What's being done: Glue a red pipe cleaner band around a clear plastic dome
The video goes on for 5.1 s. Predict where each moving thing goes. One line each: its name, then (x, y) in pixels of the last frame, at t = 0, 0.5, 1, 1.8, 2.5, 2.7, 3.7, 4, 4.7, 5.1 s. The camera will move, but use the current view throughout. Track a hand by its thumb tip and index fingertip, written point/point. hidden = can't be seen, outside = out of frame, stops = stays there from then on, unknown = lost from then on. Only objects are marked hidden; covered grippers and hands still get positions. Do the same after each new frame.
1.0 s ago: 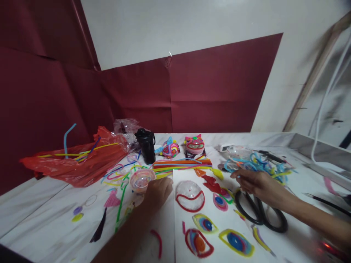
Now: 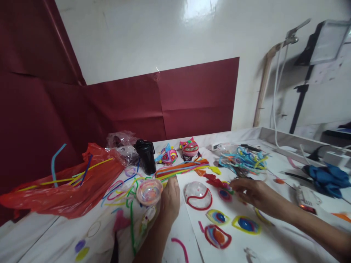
short pink-red pipe cleaner piece: (183, 246) (183, 246) (183, 246) (183, 246) (183, 246) (183, 246) (183, 246) (183, 246) (219, 229) (206, 191)
left hand: (176, 183)/(180, 186) (178, 185)/(182, 188) (181, 182)/(183, 187) (177, 202)/(177, 208) (166, 245)/(163, 233) (182, 241)/(183, 244) (174, 240)/(176, 236) (179, 243)/(181, 240) (217, 232)/(222, 237) (205, 195)/(209, 197)
right hand: (237, 192)/(230, 191) (247, 202)/(239, 201) (282, 230)/(268, 221) unknown

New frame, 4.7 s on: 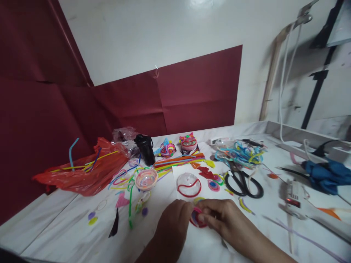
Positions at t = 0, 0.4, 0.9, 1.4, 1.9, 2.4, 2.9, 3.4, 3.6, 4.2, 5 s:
short pink-red pipe cleaner piece: (196, 211) (192, 182) (189, 180) stops
left hand: (189, 212)/(195, 216) (189, 184)/(193, 186) (184, 183)/(187, 183) (185, 185)/(188, 184) (184, 184)/(189, 184) (185, 184)/(189, 179) (184, 183)/(189, 178) (183, 185)/(189, 178) (184, 184)/(190, 179) (186, 183)/(191, 184) (186, 183)/(189, 179)

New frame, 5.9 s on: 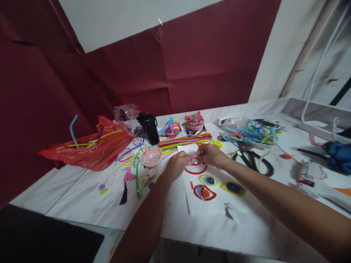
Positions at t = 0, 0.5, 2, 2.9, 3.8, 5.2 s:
short pink-red pipe cleaner piece: (194, 158) (194, 158) (193, 157) (205, 160) (204, 160) (191, 160)
left hand: (190, 161)/(196, 159) (190, 162)/(196, 160) (191, 159)/(194, 162) (202, 159)/(204, 160) (202, 162)/(203, 163) (187, 161)/(189, 162)
right hand: (200, 159)/(197, 158) (202, 161)/(197, 159) (200, 159)/(197, 160) (211, 163)/(207, 163) (209, 164)/(207, 163) unknown

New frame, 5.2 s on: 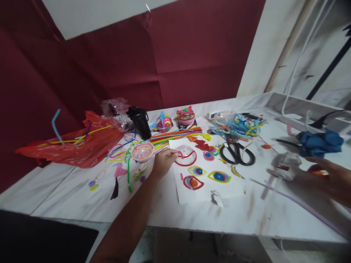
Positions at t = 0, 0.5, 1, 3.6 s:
white hot glue gun: (296, 172) hidden hidden (259, 133)
left hand: (177, 154)/(178, 155) (180, 151)/(181, 151) (183, 152)/(184, 152) (185, 157)/(188, 149)

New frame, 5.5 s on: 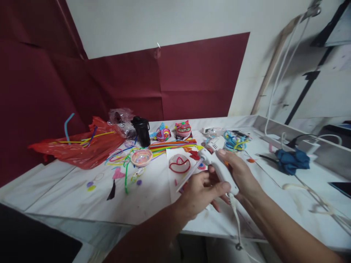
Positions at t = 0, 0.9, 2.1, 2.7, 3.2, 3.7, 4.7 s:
white hot glue gun: (216, 162) (232, 155) hidden (195, 145) (192, 142) (187, 143) (218, 158)
left hand: (233, 185)/(228, 187) (218, 178)/(218, 168) (181, 162)/(182, 156) stops

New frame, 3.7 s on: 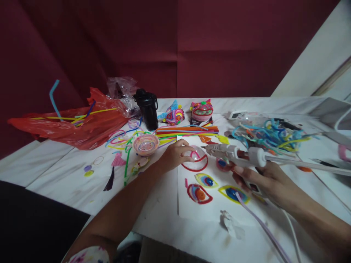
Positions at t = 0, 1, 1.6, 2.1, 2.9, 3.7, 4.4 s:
white hot glue gun: (240, 156) (319, 204) (300, 199) (276, 185) stops
left hand: (195, 159)/(196, 152) (196, 159)/(195, 151) (197, 161)/(196, 153) (197, 164)/(197, 155) (196, 156)/(198, 159) (189, 155)/(189, 162) (188, 155)/(189, 161)
right hand: (232, 170)/(237, 180) (315, 210)/(296, 193) (320, 212)/(289, 196) (289, 191)/(280, 188) (196, 158)/(200, 156) (190, 159)/(193, 156) (191, 160)/(193, 159)

